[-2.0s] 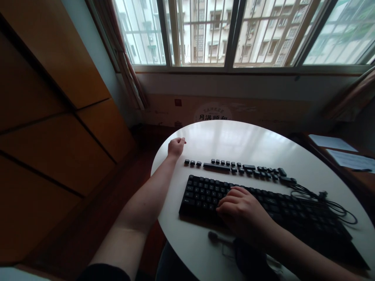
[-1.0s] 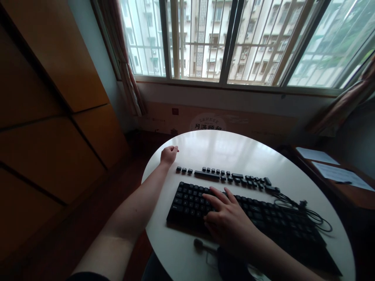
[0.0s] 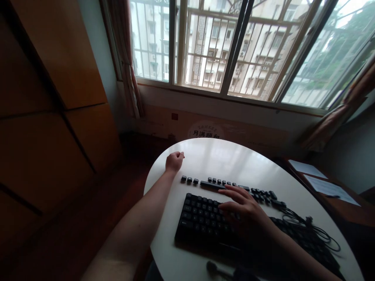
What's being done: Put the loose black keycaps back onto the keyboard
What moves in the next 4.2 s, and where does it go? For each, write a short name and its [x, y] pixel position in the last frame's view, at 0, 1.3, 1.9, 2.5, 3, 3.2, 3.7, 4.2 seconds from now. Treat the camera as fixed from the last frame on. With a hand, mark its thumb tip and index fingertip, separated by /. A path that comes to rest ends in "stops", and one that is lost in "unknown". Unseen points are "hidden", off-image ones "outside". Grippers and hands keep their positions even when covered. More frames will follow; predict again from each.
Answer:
small black keycap: [210, 180] [230, 216] [228, 239] hidden hidden hidden hidden hidden
right hand: [225, 212]/[219, 211] [233, 219]/[229, 217] [229, 235]/[230, 249] [230, 238]/[231, 243] [241, 234]/[227, 241] [239, 238]/[226, 244] [237, 226]/[223, 229] [218, 180]/[215, 180]

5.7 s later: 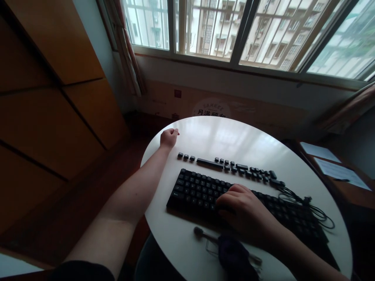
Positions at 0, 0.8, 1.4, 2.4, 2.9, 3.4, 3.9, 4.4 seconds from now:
right hand: [223, 212]/[216, 210] [222, 212]/[211, 208] [222, 213]/[216, 221] [224, 207]/[205, 204] [212, 215]/[198, 213] [219, 216]/[198, 202] [206, 218]/[195, 205] [207, 215]/[199, 213]

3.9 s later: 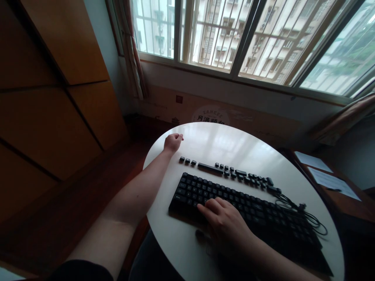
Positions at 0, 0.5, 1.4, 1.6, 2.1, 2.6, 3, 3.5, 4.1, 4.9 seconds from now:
small black keycap: [217, 165] [217, 165] [216, 163] [216, 162] [233, 212] [226, 215] hidden hidden hidden hidden
small black keycap: [221, 166] [221, 166] [221, 166] [221, 166] [221, 166] [221, 166] [221, 166] [221, 166] [221, 166] [249, 196]
right hand: [208, 221]/[197, 208] [209, 218]/[201, 216] [219, 166]/[215, 164] [219, 164]/[216, 163] [239, 217]/[233, 214] [231, 219]/[223, 219] [231, 224]/[224, 220] [241, 191]/[232, 183] [223, 166]/[221, 163] [252, 200]/[247, 192]

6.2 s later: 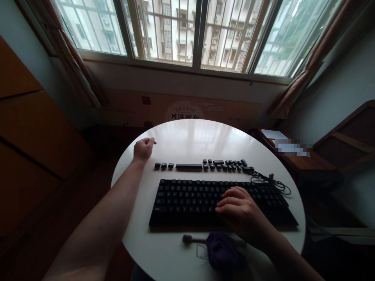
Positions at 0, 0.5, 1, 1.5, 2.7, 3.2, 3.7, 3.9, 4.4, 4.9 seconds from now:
small black keycap: [204, 162] [204, 162] [204, 162] [204, 162] [204, 162] [201, 161] [223, 189] [224, 204] [223, 209] [223, 209]
right hand: [220, 211]/[218, 215] [219, 209]/[221, 216] [219, 213]/[218, 216] [221, 211]/[219, 213] [205, 160]/[204, 159] [202, 160]/[201, 160] [226, 194]/[221, 191] [230, 207]/[223, 202] [227, 210]/[223, 211] [226, 212]/[222, 212]

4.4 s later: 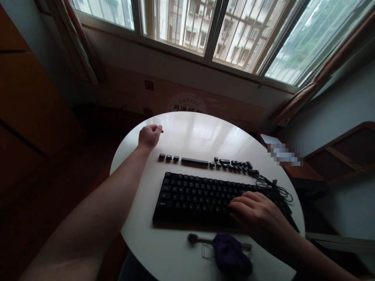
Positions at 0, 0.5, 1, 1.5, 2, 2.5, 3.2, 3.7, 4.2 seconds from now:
small black keycap: [216, 159] [216, 159] [216, 159] [216, 159] [216, 159] [216, 159] [218, 156] [239, 206] [235, 211]
right hand: [234, 212]/[230, 212] [232, 213]/[228, 213] [229, 210]/[232, 218] [245, 213]/[231, 208] [233, 207]/[223, 211] [220, 157]/[217, 157] [219, 159]/[217, 158] [243, 209]/[236, 205] [240, 213]/[233, 212]

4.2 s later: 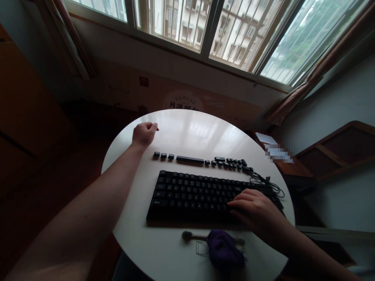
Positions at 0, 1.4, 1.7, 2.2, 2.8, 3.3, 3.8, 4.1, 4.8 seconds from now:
right hand: [234, 210]/[228, 209] [232, 207]/[228, 210] [239, 208]/[232, 205] [235, 209]/[229, 207] [231, 208]/[234, 216] [232, 208]/[229, 214] [244, 220]/[228, 209] [232, 219]/[216, 206] [228, 211]/[212, 205]

